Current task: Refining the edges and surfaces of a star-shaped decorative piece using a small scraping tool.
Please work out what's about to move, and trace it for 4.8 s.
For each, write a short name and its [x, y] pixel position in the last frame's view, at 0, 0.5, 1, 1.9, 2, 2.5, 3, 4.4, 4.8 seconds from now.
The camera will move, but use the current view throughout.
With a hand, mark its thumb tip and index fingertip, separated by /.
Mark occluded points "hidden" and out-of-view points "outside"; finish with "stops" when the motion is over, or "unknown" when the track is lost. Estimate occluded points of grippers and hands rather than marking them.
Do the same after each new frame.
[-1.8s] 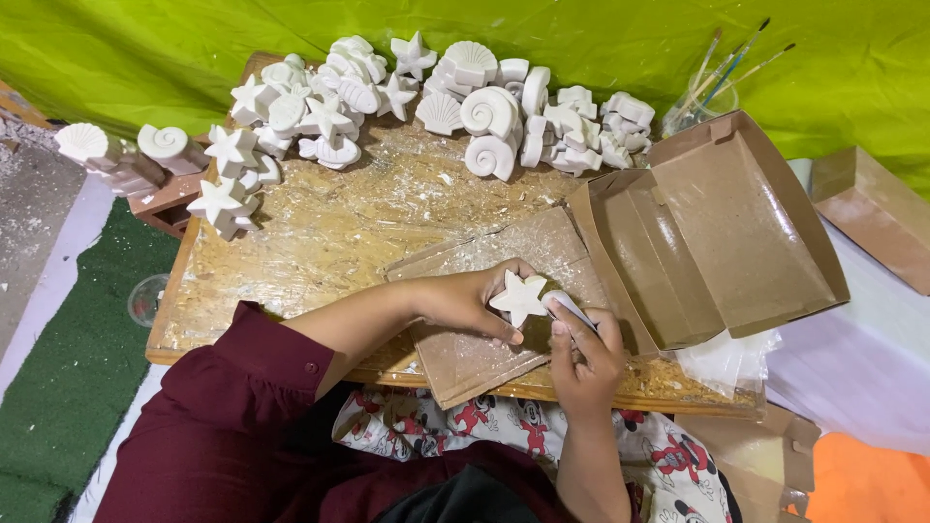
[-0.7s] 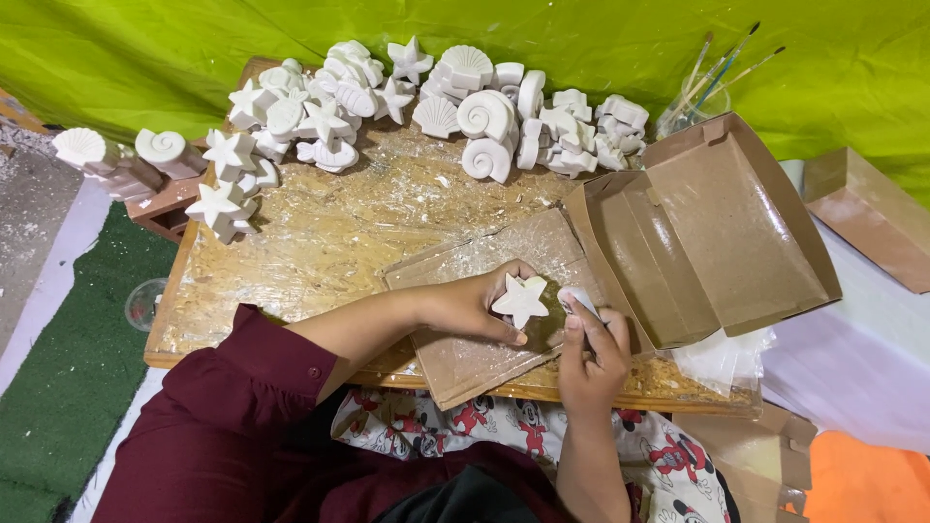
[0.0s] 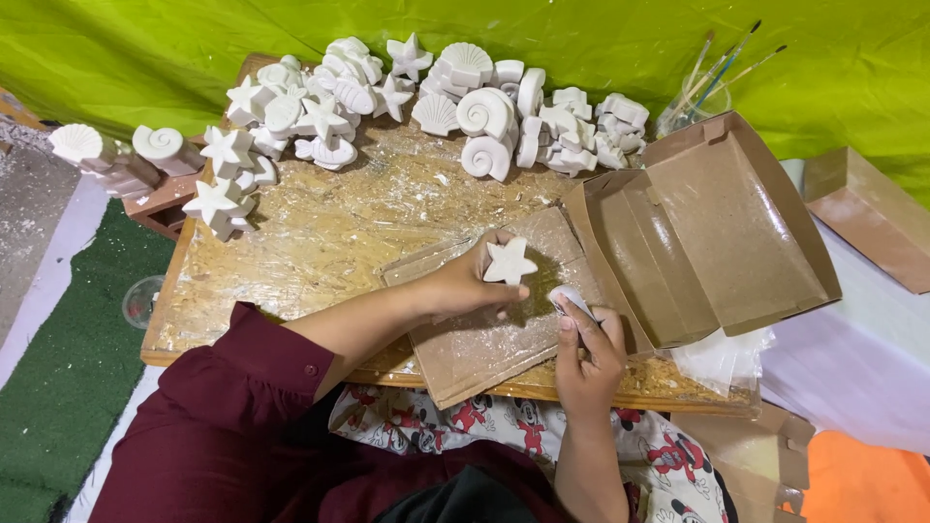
white plaster star: [509, 261] [527, 283] [524, 270] [524, 266] [519, 252] [518, 250] [519, 255] [531, 277] [527, 266]
small scraping tool: [573, 305] [561, 308] [561, 307] [547, 311] stops
left hand: [524, 291]/[517, 249] [514, 266]/[527, 271] [508, 247]/[526, 255] [518, 248]/[538, 258] [486, 236]/[508, 239] [503, 229]/[531, 239] [495, 235]/[521, 245] [518, 271]/[535, 276] [516, 257]/[536, 256]
right hand: [566, 323]/[562, 302] [550, 330]/[548, 304] [549, 328]/[546, 302] [544, 330]/[531, 304] stops

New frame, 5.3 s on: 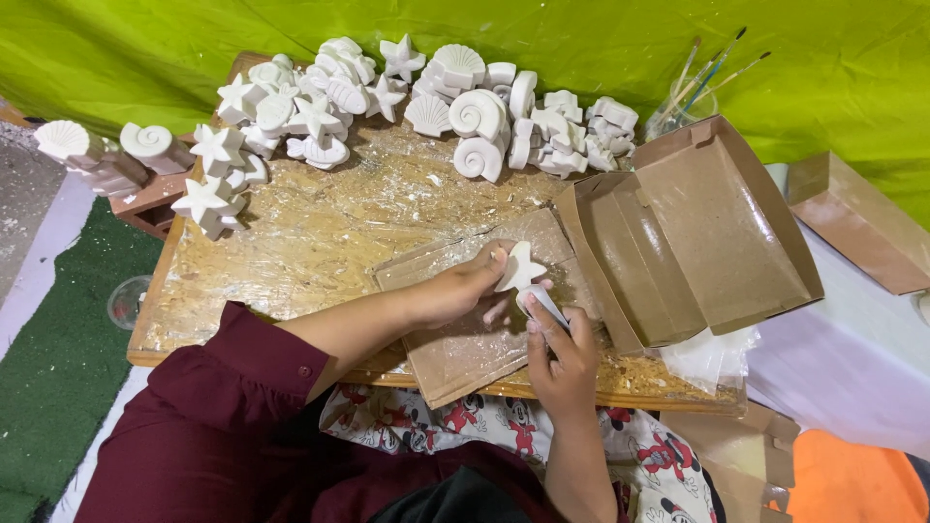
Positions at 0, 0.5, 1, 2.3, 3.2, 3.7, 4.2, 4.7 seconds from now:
white plaster star: [520, 269] [518, 266] [527, 274] [521, 272] [514, 264] [508, 269] [503, 260] [500, 256]
small scraping tool: [545, 305] [544, 306] [543, 306] [548, 305] [566, 305] stops
left hand: [498, 250]/[526, 264] [494, 248]/[522, 260] [506, 263]/[529, 272] [503, 253]/[528, 269] [518, 292]/[521, 251] [523, 298]/[525, 256] [515, 292]/[513, 243] [515, 293]/[512, 243]
right hand: [538, 326]/[530, 300] [537, 325]/[528, 299] [536, 327]/[527, 301] [538, 326]/[529, 299] [555, 327]/[554, 297] stops

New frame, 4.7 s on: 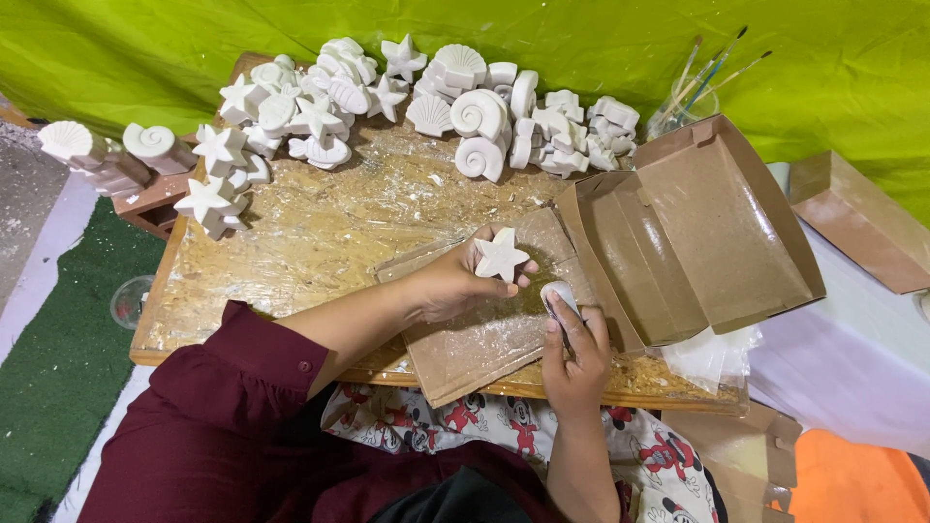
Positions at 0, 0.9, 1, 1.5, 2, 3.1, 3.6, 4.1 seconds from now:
white plaster star: [500, 256] [492, 254] [493, 257] [483, 255] [473, 246] [510, 287] [508, 296] [499, 301]
small scraping tool: [561, 304] [560, 303] [560, 304] [558, 304] [558, 305] [556, 305] [546, 308] [538, 310]
left hand: [515, 293]/[511, 243] [498, 237]/[517, 243] [498, 236]/[522, 248] [500, 241]/[507, 244] [514, 252]/[508, 248] [507, 259]/[531, 264] [502, 266]/[513, 289] [500, 249]/[520, 297]
right hand: [553, 324]/[551, 296] [552, 325]/[549, 297] [551, 326]/[549, 297] [551, 324]/[548, 297] [551, 323]/[547, 296] [548, 326]/[548, 296] [538, 328]/[529, 301] [536, 330]/[524, 308]

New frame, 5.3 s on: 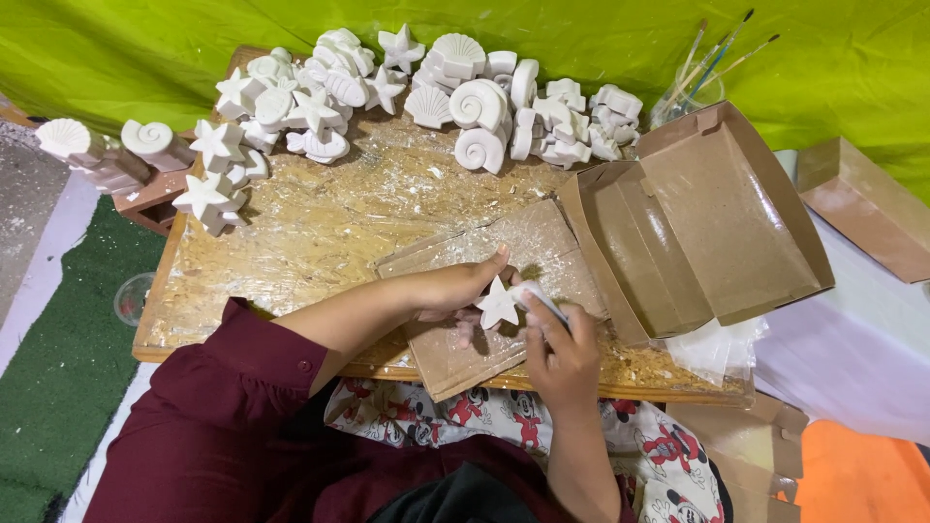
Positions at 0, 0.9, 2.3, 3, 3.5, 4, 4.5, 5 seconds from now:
white plaster star: [498, 304] [501, 304] [501, 306] [513, 294] [511, 278] [511, 295] [508, 305] [509, 311]
small scraping tool: [541, 301] [546, 298] [545, 298] [581, 302] [575, 302] [529, 307] stops
left hand: [508, 243]/[523, 302] [501, 246]/[517, 305] [508, 253]/[528, 299] [519, 266]/[532, 281] [509, 248]/[537, 257] [507, 261]/[524, 271] [512, 284]/[530, 293] [509, 247]/[533, 294]
right hand: [538, 323]/[526, 299] [541, 317]/[532, 294] [543, 318]/[531, 293] [574, 323]/[575, 298] [571, 324]/[569, 302] [523, 327]/[514, 305] [523, 329]/[511, 310] [529, 327]/[520, 306]

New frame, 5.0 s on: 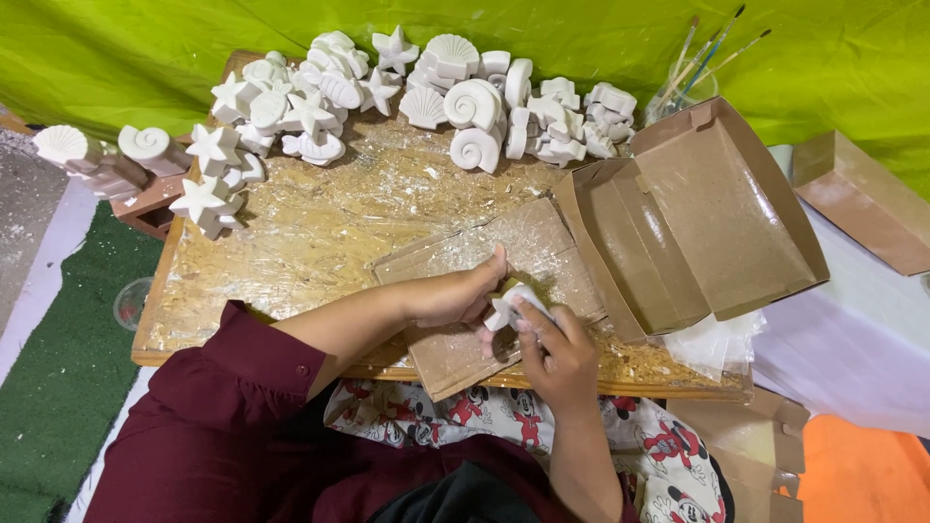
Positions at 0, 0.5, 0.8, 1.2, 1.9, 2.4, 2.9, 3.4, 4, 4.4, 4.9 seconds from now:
white plaster star: [506, 309] [506, 314] [506, 311] [508, 307] [511, 321] [509, 302] [512, 290] [503, 257] [501, 274] [507, 296] [505, 289]
left hand: [503, 246]/[529, 293] [488, 245]/[512, 286] [501, 246]/[513, 274] [486, 240]/[511, 276] [509, 261]/[528, 314] [497, 241]/[516, 286] [503, 248]/[520, 276] [491, 230]/[508, 236] [493, 240]/[510, 247] [507, 260]/[526, 278] [502, 252]/[518, 271]
right hand: [525, 326]/[516, 305] [540, 321]/[531, 296] [535, 322]/[523, 299] [537, 322]/[526, 299] [540, 320]/[532, 297] [535, 322]/[526, 298] [534, 323]/[521, 300] [534, 323]/[523, 299] [541, 322]/[533, 296] [533, 325]/[525, 301] [509, 334]/[502, 313]

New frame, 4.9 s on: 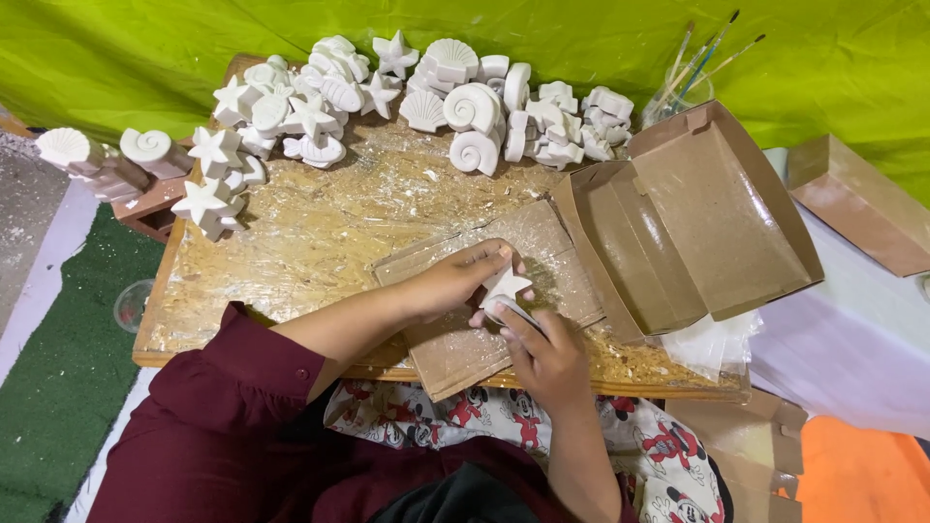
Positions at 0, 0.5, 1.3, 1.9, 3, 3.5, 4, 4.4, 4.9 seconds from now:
white plaster star: [504, 289] [509, 295] [509, 293] [495, 241] [511, 255] [515, 252] [513, 257] [509, 279] [510, 281]
small scraping tool: [514, 312] [522, 307] [536, 299] [544, 290] [535, 305] [540, 311] [574, 290] [528, 301] [543, 312]
left hand: [502, 252]/[517, 271] [503, 258]/[518, 276] [495, 251]/[508, 268] [479, 224]/[500, 222] [517, 275]/[527, 251] [501, 239]/[518, 225] [487, 231]/[523, 250] [492, 240]/[520, 271] [495, 240]/[521, 262]
right hand: [509, 334]/[502, 313] [513, 330]/[507, 305] [530, 322]/[522, 296] [537, 310]/[536, 287] [526, 309]/[541, 293] [521, 310]/[538, 295] [570, 311]/[583, 280] [527, 322]/[521, 306] [549, 326]/[539, 304]

